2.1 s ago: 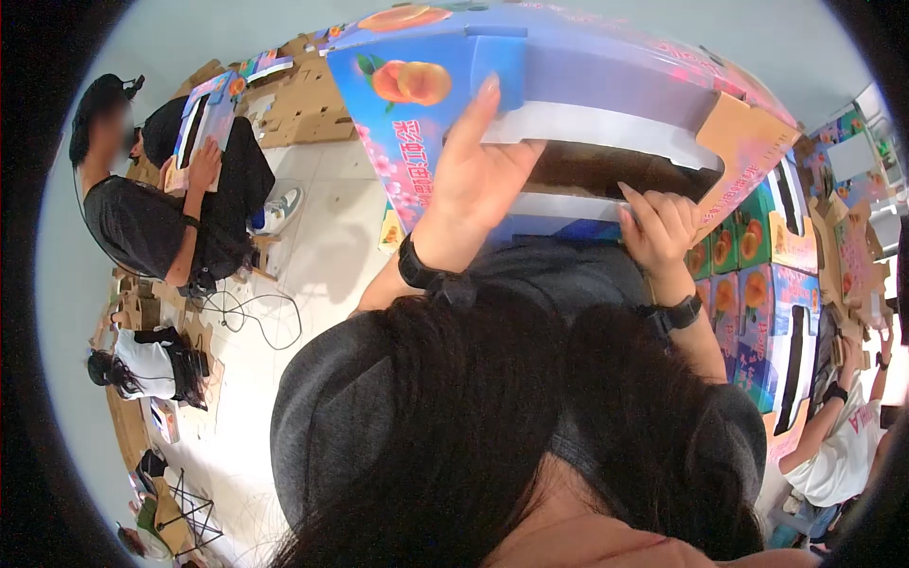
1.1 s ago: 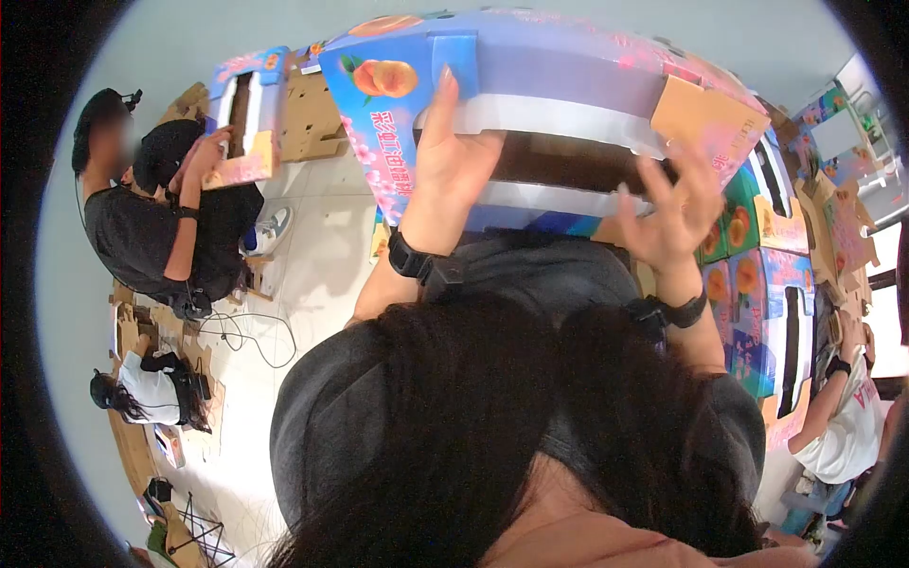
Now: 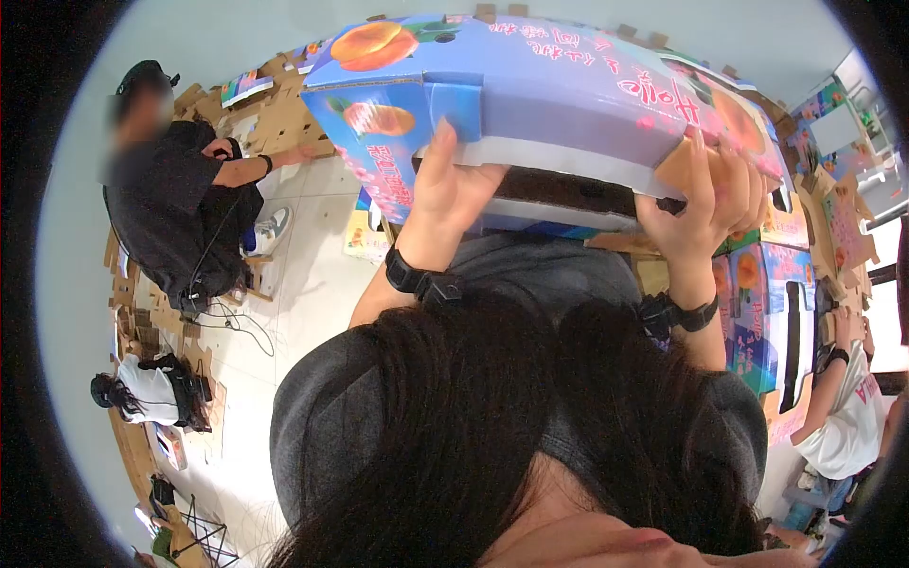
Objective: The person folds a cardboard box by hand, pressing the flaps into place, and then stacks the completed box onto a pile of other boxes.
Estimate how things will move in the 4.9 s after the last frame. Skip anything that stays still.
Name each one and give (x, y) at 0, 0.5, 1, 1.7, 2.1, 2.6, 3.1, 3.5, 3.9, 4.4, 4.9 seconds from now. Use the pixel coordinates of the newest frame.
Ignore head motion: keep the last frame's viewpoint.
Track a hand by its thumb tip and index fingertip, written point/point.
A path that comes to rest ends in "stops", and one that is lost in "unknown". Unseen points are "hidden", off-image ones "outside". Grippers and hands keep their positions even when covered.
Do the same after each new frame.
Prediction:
colorful peach-print cardboard box: (547, 125) (553, 119) (552, 96) (544, 93) (546, 94) (544, 96) (544, 99) (540, 101) (532, 103) stops
left hand: (432, 124)/(473, 85) (447, 95)/(500, 77) (570, 222)/(581, 139) (573, 231)/(582, 146) (563, 235)/(581, 146) (553, 233)/(578, 150) unknown
right hand: (652, 168)/(682, 140) (661, 151)/(682, 105) (632, 79)/(640, 20) (569, 135)/(570, 104) (589, 193)/(588, 156) (594, 210)/(591, 169) (596, 210)/(583, 176) (590, 206)/(578, 150) (581, 220)/(566, 130) (577, 230)/(558, 135) (575, 227)/(560, 136)

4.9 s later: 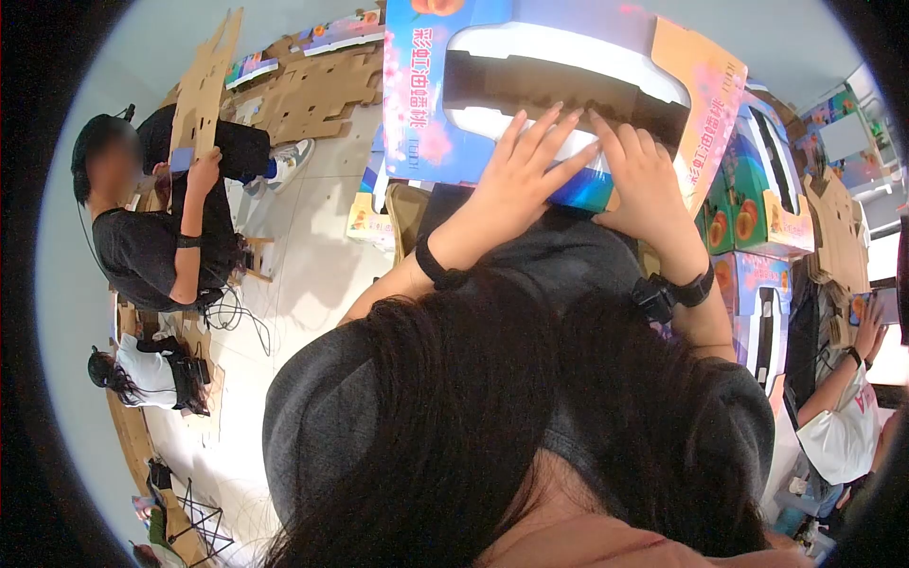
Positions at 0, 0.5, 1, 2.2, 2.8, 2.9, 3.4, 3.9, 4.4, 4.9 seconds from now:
colorful peach-print cardboard box: (564, 88) (561, 95) (620, 87) (788, 353) (773, 328) stops
colorful peach-print cardboard box: (371, 190) (371, 190) (371, 190) (371, 190) (371, 190) (371, 190) (371, 190) (371, 190) (422, 96) (431, 56)
left hand: (549, 194)/(597, 148) (558, 224)/(597, 159) (420, 152)/(344, 115) (416, 125)/(380, 94) (423, 122)/(397, 93) (412, 118)/(386, 91) (351, 155)/(355, 142) (413, 210)/(402, 188) (433, 218)/(399, 188) (374, 136)/(366, 135)
right hand: (603, 207)/(596, 116) (604, 206)/(598, 116) (640, 208)/(665, 120) (771, 421)/(805, 392) (756, 375)/(801, 355) (755, 324)/(794, 290) (548, 243)/(563, 230) (524, 228)/(545, 226) stops

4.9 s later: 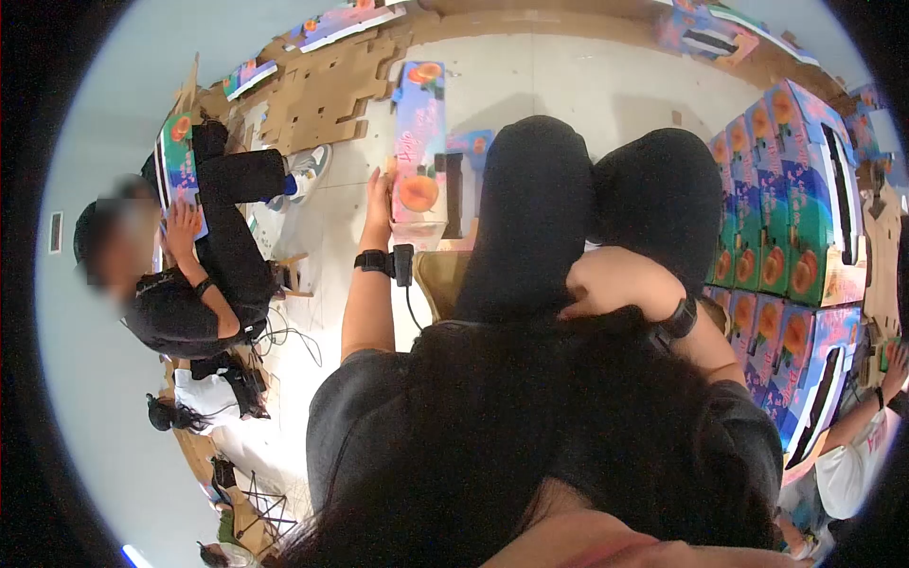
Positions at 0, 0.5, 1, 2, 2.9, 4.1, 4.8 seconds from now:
colorful peach-print cardboard box: (420, 153) (360, 161) (697, 285) (674, 234) (650, 214) (651, 195) (645, 198)
left hand: (388, 172)/(380, 163) (424, 227)/(322, 172) (524, 284)/(600, 247) (558, 278)/(595, 232) (565, 301)/(603, 261) (563, 274)/(557, 208) (546, 243)/(563, 217)
right hand: (561, 315)/(591, 299) (603, 336)/(648, 319) (701, 331)/(781, 298) (696, 287)/(718, 245) (702, 269)/(689, 237) (693, 219)/(679, 196) (687, 227)/(682, 206)

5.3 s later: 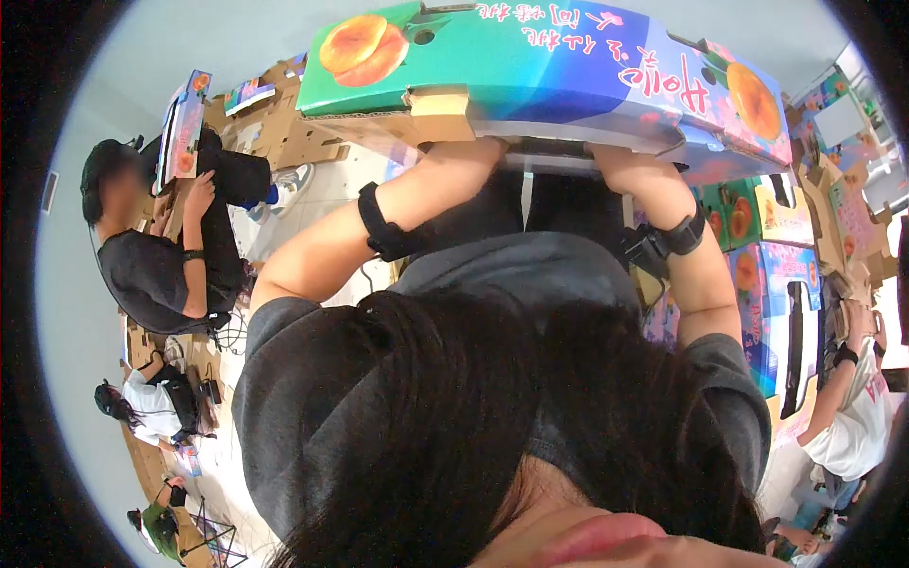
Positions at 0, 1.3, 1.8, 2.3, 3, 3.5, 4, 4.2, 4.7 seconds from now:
colorful peach-print cardboard box: (547, 88) (549, 84) (533, 71) (538, 33) (526, 108) (528, 115) (541, 138) (534, 146) (533, 158)
left hand: (488, 169)/(492, 153) (527, 177)/(529, 119) (508, 177)/(559, 123) (505, 110)/(560, 61) (501, 211)/(535, 136) (532, 235)/(542, 134) (411, 168)/(304, 104) (377, 181)/(313, 117) (375, 214)/(350, 142)
right hand: (595, 136)/(589, 130) (618, 164)/(603, 140) (621, 134)/(607, 105) (604, 122)/(586, 45) (594, 209)/(568, 136) (556, 224)/(570, 120) (577, 242)/(581, 174) (579, 252)/(583, 190) (588, 251)/(617, 173)

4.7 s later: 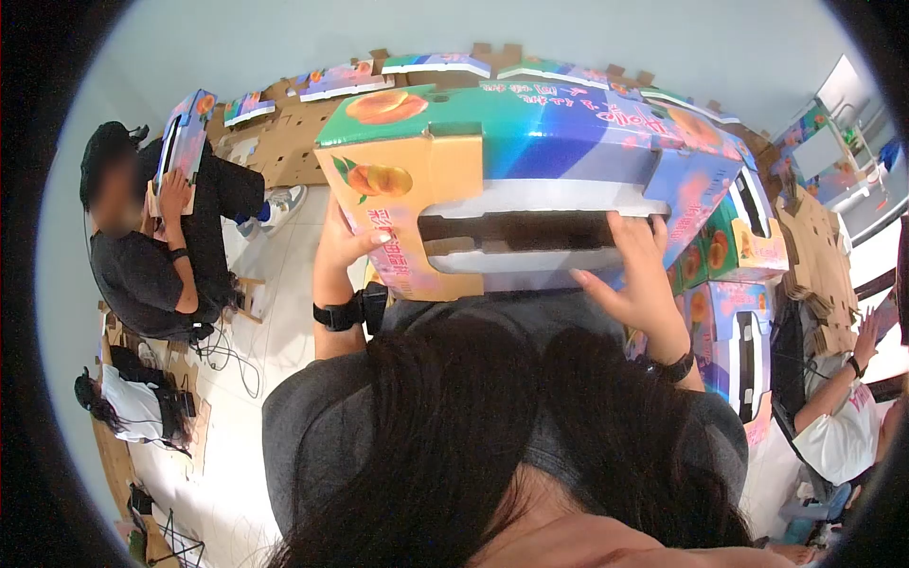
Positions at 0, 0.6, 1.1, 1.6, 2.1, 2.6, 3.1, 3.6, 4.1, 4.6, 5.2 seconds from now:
colorful peach-print cardboard box: (533, 192) (572, 161) (656, 53) (568, 118) (525, 167) (526, 170) (525, 170) (526, 172) (526, 171) (528, 183) (532, 206)
left hand: (384, 234)/(363, 164) (444, 198)/(422, 143) (432, 198)/(348, 151) (514, 278)/(477, 187) (545, 293)/(553, 195) (543, 305)/(554, 201) (539, 299)/(554, 208) (540, 297)/(553, 210) (541, 274)/(549, 187) (524, 241)/(505, 210) (518, 279)/(521, 242)
right hand: (578, 277)/(606, 207) (645, 191)/(636, 153) (633, 121)/(711, 34) (550, 217)/(547, 136) (524, 256)/(508, 201) (541, 229)/(552, 189) (541, 227)/(550, 192) (542, 227)/(549, 192) (540, 226)/(553, 197) (568, 217)/(581, 177) (660, 164)/(674, 145)

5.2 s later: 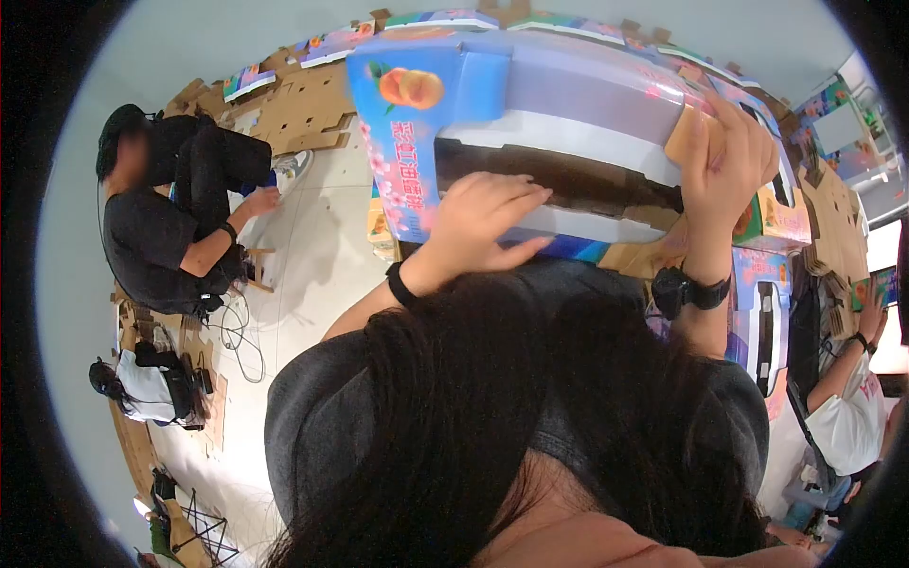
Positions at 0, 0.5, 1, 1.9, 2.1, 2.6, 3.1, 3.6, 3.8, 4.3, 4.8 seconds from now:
colorful peach-print cardboard box: (554, 153) (572, 150) (566, 148) (574, 138) (570, 134) (557, 118) (561, 119) (569, 120) (571, 115) (789, 168) (796, 334)
left hand: (539, 233)/(542, 193) (518, 181)/(567, 166) (477, 124)/(517, 83) (525, 138)/(588, 144) (557, 268)/(591, 212) (585, 172)/(573, 132) (565, 150)/(580, 114) (563, 153)/(589, 120) (522, 154)/(552, 131) (282, 145)/(285, 131) (320, 130)/(323, 115)
right hand: (692, 114)/(706, 95) (717, 146)/(735, 124) (720, 177)/(740, 153) (719, 145)/(737, 125) (707, 114)/(720, 97) (632, 81)/(654, 47) (578, 220)/(600, 120) (581, 221)/(593, 134) (586, 218)/(602, 133) (758, 252)/(821, 228) (779, 390)/(822, 368)

